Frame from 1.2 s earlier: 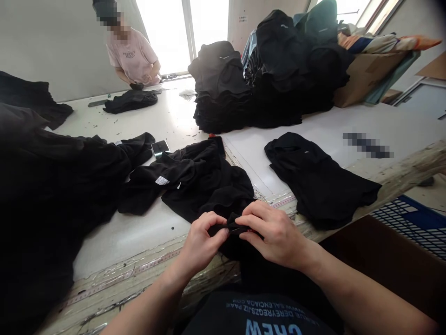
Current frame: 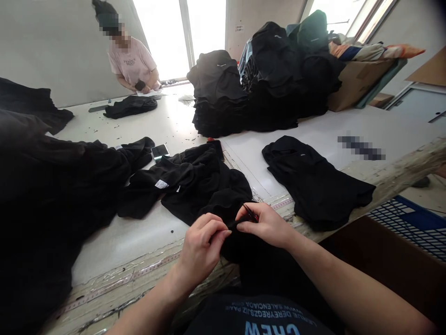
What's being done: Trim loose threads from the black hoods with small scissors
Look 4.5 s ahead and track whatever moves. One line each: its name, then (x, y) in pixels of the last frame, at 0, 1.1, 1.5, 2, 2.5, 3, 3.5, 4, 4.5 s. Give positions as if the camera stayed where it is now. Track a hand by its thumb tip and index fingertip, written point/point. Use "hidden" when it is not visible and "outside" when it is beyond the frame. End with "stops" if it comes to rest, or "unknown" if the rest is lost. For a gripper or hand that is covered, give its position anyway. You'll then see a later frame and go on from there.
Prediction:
black fabric hood: (240, 234) (242, 231) (246, 224) (207, 215) (205, 214) (202, 216) (203, 216) (202, 216) (223, 216)
small black thread scissors: (249, 215) (254, 185) (266, 192) (261, 221) (277, 204) (253, 205) (261, 200) (255, 206) (270, 189)
left hand: (226, 228)/(228, 236) (229, 270)/(233, 281) (236, 240)/(239, 243) (222, 203)/(224, 203) (241, 193)/(238, 198) (242, 201)/(244, 206) (243, 202)/(243, 209) (244, 203)/(244, 210) (239, 164)/(241, 162)
right hand: (237, 224)/(236, 223) (242, 192)/(242, 182) (252, 197)/(259, 200) (245, 224)/(250, 226) (269, 206)/(268, 194) (251, 207)/(245, 200) (253, 202)/(249, 199) (252, 205)/(248, 204) (268, 192)/(268, 183)

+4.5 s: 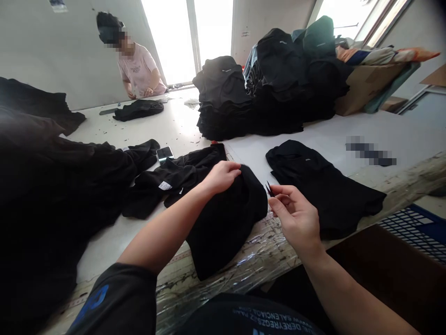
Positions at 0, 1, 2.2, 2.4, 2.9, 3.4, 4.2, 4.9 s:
black fabric hood: (224, 219) (217, 208) (218, 210) (217, 206) (218, 207) (217, 211) (220, 213) (218, 219)
small black thread scissors: (272, 193) (213, 239) (228, 231) (220, 235) (220, 238) (217, 229) (237, 259) (248, 257)
left hand: (240, 167)/(243, 165) (194, 235)/(196, 237) (190, 232)/(197, 239) (196, 234)/(204, 241) (199, 236)/(208, 239) (187, 227)/(196, 227) (186, 212)/(204, 209) (198, 215)/(202, 216)
right hand: (270, 196)/(270, 187) (212, 242)/(206, 237) (220, 239)/(217, 229) (218, 238)/(214, 236) (214, 240)/(211, 241) (214, 229)/(215, 229) (227, 264)/(224, 266) (244, 269)/(235, 257)

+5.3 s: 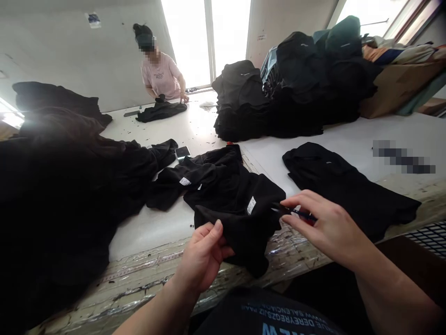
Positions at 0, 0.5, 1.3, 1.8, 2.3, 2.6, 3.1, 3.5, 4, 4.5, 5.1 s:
black fabric hood: (240, 221) (245, 234) (246, 236) (250, 238) (251, 242) (250, 245) (253, 235) (249, 230) (235, 153) (239, 209) (242, 208)
small black thread scissors: (294, 213) (265, 235) (275, 228) (277, 218) (265, 217) (259, 227) (289, 176) (297, 178) (373, 140) (296, 197) (275, 228)
left hand: (224, 221)/(231, 231) (239, 225)/(249, 237) (241, 223)/(250, 238) (234, 211)/(235, 217) (259, 235)/(251, 234) (260, 239)/(252, 237) (257, 243)/(246, 240) (222, 230)/(217, 230) (168, 162)/(170, 149) (214, 232)/(213, 239) (223, 228)/(219, 233)
right hand: (281, 218)/(279, 213) (267, 238)/(259, 232) (262, 234)/(260, 229) (258, 221)/(259, 225) (262, 223)/(258, 215) (267, 229)/(258, 225) (281, 180)/(281, 174) (281, 182)/(286, 185) (335, 137)/(337, 145) (283, 199)/(282, 197) (263, 225)/(263, 229)

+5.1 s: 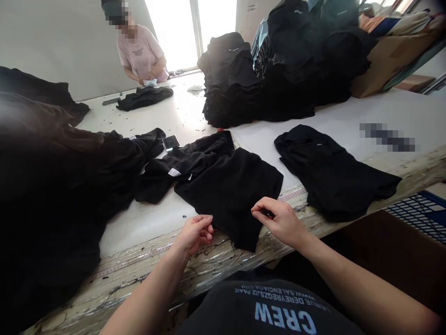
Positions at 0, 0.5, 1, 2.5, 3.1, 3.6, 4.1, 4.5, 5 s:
black fabric hood: (233, 195) (235, 194) (235, 193) (265, 224) (219, 174) (250, 215) (237, 203) (237, 202) (249, 200)
small black thread scissors: (266, 213) (241, 252) (243, 247) hidden (392, 171) (357, 172) (285, 207) (276, 209) (327, 199)
left hand: (215, 216)/(212, 222) (208, 209)/(205, 210) (211, 211)/(209, 213) unknown
right hand: (255, 211)/(254, 215) (247, 252)/(236, 251) (244, 249)/(235, 248) outside/(232, 331) (346, 161)/(344, 168) (329, 168)/(322, 167) (276, 208)/(276, 202) (273, 210)/(272, 210) (331, 171)/(338, 155)

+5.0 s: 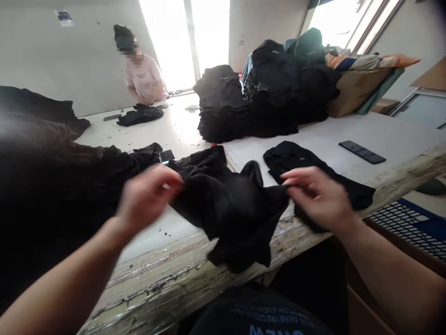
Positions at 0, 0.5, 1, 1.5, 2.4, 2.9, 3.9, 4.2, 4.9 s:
black fabric hood: (233, 209) (266, 214) (234, 242) (232, 241) (227, 245) (234, 245) (216, 258) (213, 271) (212, 276)
small black thread scissors: (305, 208) (442, 167) (271, 196) (245, 207) (261, 196) (275, 198) (237, 262) (234, 264) (228, 267)
left hand: (170, 184)/(170, 184) (134, 161)/(131, 160) (212, 208)/(214, 206) (221, 199)/(221, 203) (174, 193)/(174, 191) (189, 207)/(189, 208) (221, 255)/(224, 258) (214, 259)/(216, 262) (212, 265)/(214, 272)
right hand: (300, 183)/(304, 169) (369, 159)/(367, 149) (261, 198)/(260, 196) (244, 211)/(240, 204) (258, 202)/(256, 194) (268, 202)/(270, 203) (233, 255)/(228, 261) (232, 252)/(233, 256) (233, 266)/(228, 267)

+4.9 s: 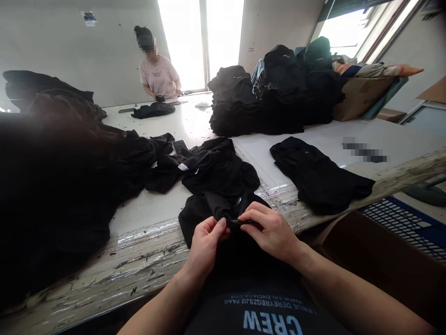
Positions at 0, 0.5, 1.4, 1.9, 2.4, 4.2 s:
black fabric hood: (226, 228) (233, 221) (240, 213) (246, 225) (256, 169) (331, 161)
small black thread scissors: (240, 222) (261, 208) hidden hidden hidden hidden
left hand: (227, 219)/(228, 227) (210, 207)/(207, 195) (219, 200)/(218, 211) (198, 187)/(196, 190) (175, 164)/(178, 154) (302, 135)/(306, 126)
right hand: (245, 222)/(241, 222) (250, 208)/(251, 212) (253, 200)/(258, 206) (264, 187)/(263, 188) unknown

